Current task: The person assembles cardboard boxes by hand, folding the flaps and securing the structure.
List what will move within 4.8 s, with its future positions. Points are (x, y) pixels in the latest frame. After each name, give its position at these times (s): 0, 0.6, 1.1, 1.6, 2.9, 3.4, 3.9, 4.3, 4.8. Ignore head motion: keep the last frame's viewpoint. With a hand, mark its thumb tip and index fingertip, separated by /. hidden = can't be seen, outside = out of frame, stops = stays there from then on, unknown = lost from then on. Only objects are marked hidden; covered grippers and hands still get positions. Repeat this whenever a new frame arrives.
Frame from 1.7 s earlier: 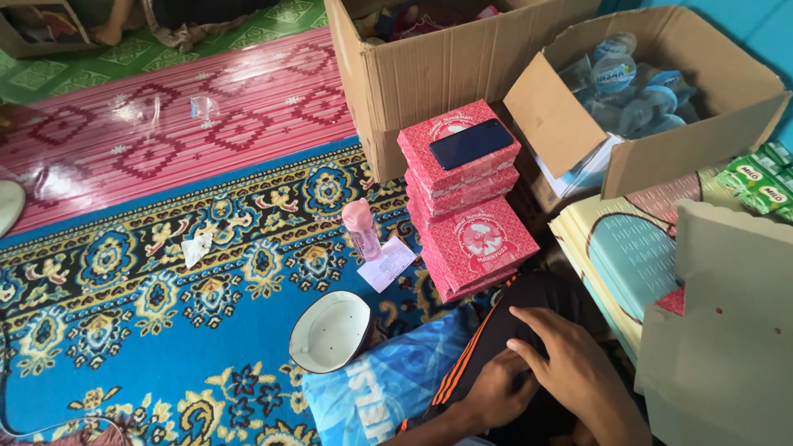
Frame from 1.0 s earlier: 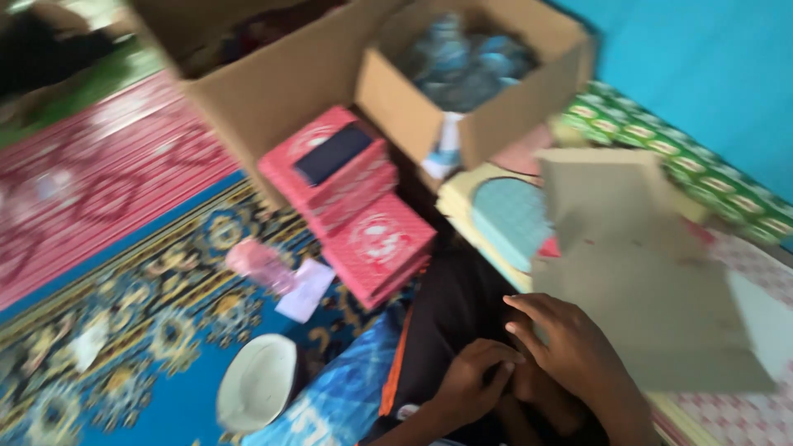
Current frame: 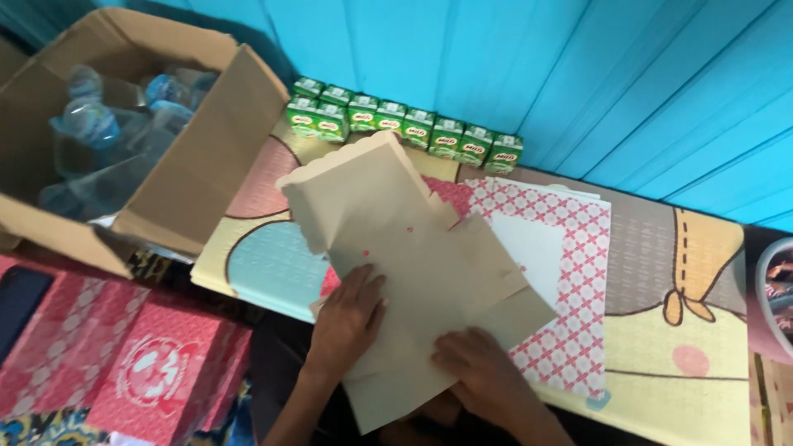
cardboard box blank, grey inside and pink patterned outside: (409, 273) (409, 279) (409, 291) (420, 301) (431, 307) (433, 302) (435, 300) (433, 297) (433, 293)
left hand: (385, 304)/(383, 281) (403, 306)/(392, 262) (411, 310)/(397, 266) (444, 348)/(424, 300) (512, 303)/(515, 269) (508, 298)/(518, 265) (510, 300)/(520, 267) (512, 297)/(523, 263) (512, 296)/(524, 262)
right hand: (449, 380)/(436, 356) (422, 405)/(404, 385) (423, 412)/(413, 388) (508, 396)/(482, 376) (518, 347)/(544, 321) (499, 359)/(533, 328) (504, 398)/(543, 340) (492, 403)/(528, 340) (482, 412)/(520, 348)

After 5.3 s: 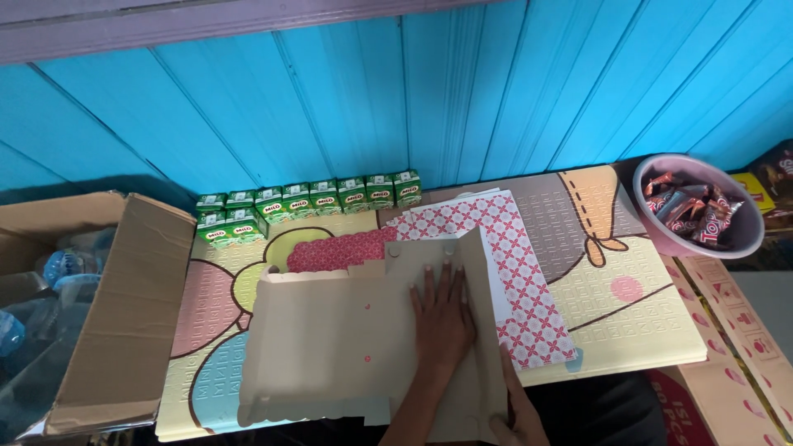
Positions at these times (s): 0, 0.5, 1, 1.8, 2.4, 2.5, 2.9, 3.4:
left hand: (463, 304)/(458, 270) (463, 304)/(458, 271) (467, 310)/(463, 284) stops
right hand: (498, 424)/(501, 349) (500, 428)/(501, 358) (509, 411)/(502, 353) (494, 406)/(489, 344) (498, 409)/(495, 347) (497, 410)/(490, 346) (493, 404)/(496, 346) (492, 412)/(498, 349)

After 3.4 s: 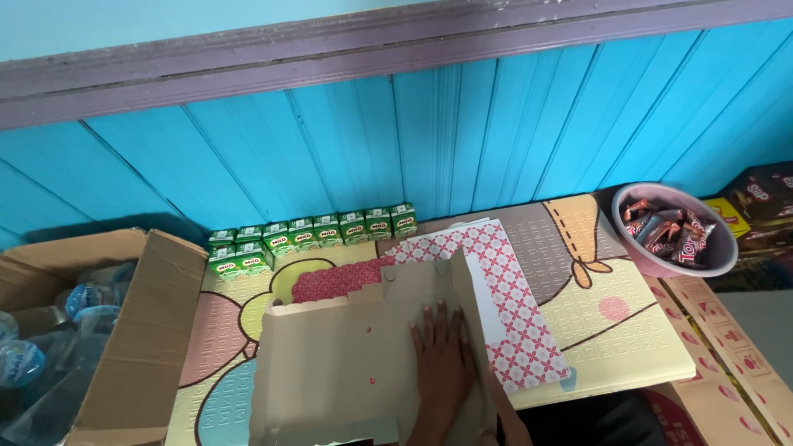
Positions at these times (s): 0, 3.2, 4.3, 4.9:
left hand: (464, 341)/(456, 311) (471, 388)/(459, 346) (478, 410)/(465, 350) (475, 408)/(463, 348)

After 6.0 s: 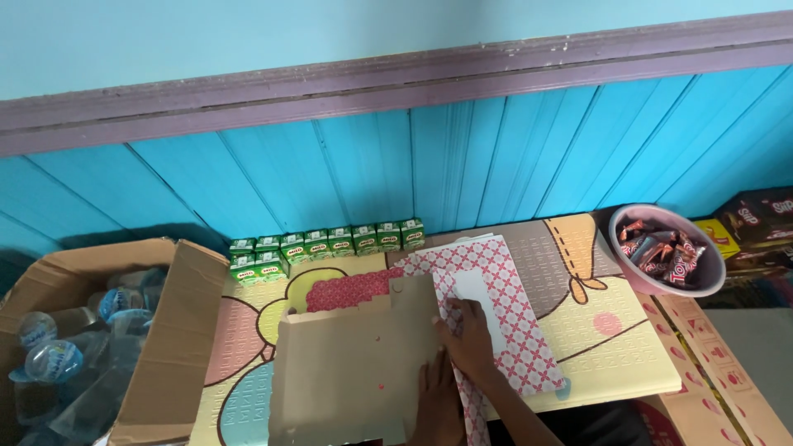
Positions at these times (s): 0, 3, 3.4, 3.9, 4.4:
cardboard box blank, grey inside and pink patterned outside: (393, 363) hidden (496, 323) (481, 319) (475, 336)
left hand: (468, 401)/(460, 359) (423, 343)/(409, 320) (402, 322)/(393, 304) (422, 370)/(393, 343) (413, 372)/(386, 344)

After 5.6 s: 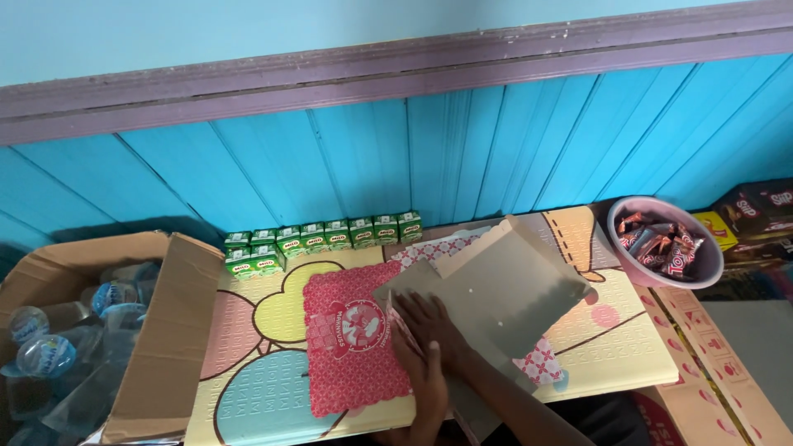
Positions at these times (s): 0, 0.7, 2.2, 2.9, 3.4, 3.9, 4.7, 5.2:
cardboard box blank, grey inside and pink patterned outside: (477, 320) (478, 318) (475, 322) (488, 329) (490, 343) (486, 343) (483, 337) (495, 320)
left hand: (436, 343)/(394, 320) (429, 333)/(391, 315) (463, 381)/(421, 348) (401, 320)/(405, 313) (405, 312)/(419, 317) (407, 307)/(423, 324) (417, 309)/(436, 327) (431, 310)/(451, 316)
right hand: (407, 339)/(396, 305) (406, 343)/(396, 307) (417, 317)/(411, 305) (435, 312)/(424, 308) (433, 313)/(422, 313) (434, 309)/(423, 302) (449, 305)/(443, 294) (475, 296)/(462, 284)

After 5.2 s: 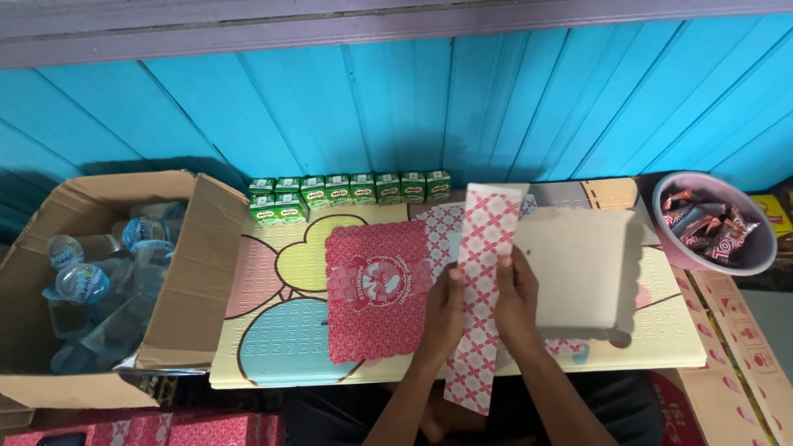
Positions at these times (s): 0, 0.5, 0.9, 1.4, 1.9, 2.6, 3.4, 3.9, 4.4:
cardboard box blank, grey inside and pink patterned outside: (520, 285) (528, 276) (526, 269) (513, 259) (498, 254) (463, 261) (398, 296) (393, 298) (382, 299)
left hand: (456, 268)/(473, 277) (466, 277)/(478, 270) (465, 285)/(476, 272) (452, 295)/(464, 282) (433, 311)/(444, 300) (402, 339)/(414, 331) (355, 372)/(376, 385) (347, 384)/(364, 380) (346, 384)/(367, 369)
right hand: (502, 259)/(489, 246) (515, 254)/(499, 243) (517, 247)/(502, 240) (510, 236)/(493, 231) (496, 232)/(481, 242) (450, 228)/(435, 220) (327, 303)/(331, 263) (230, 424)/(207, 375) outside

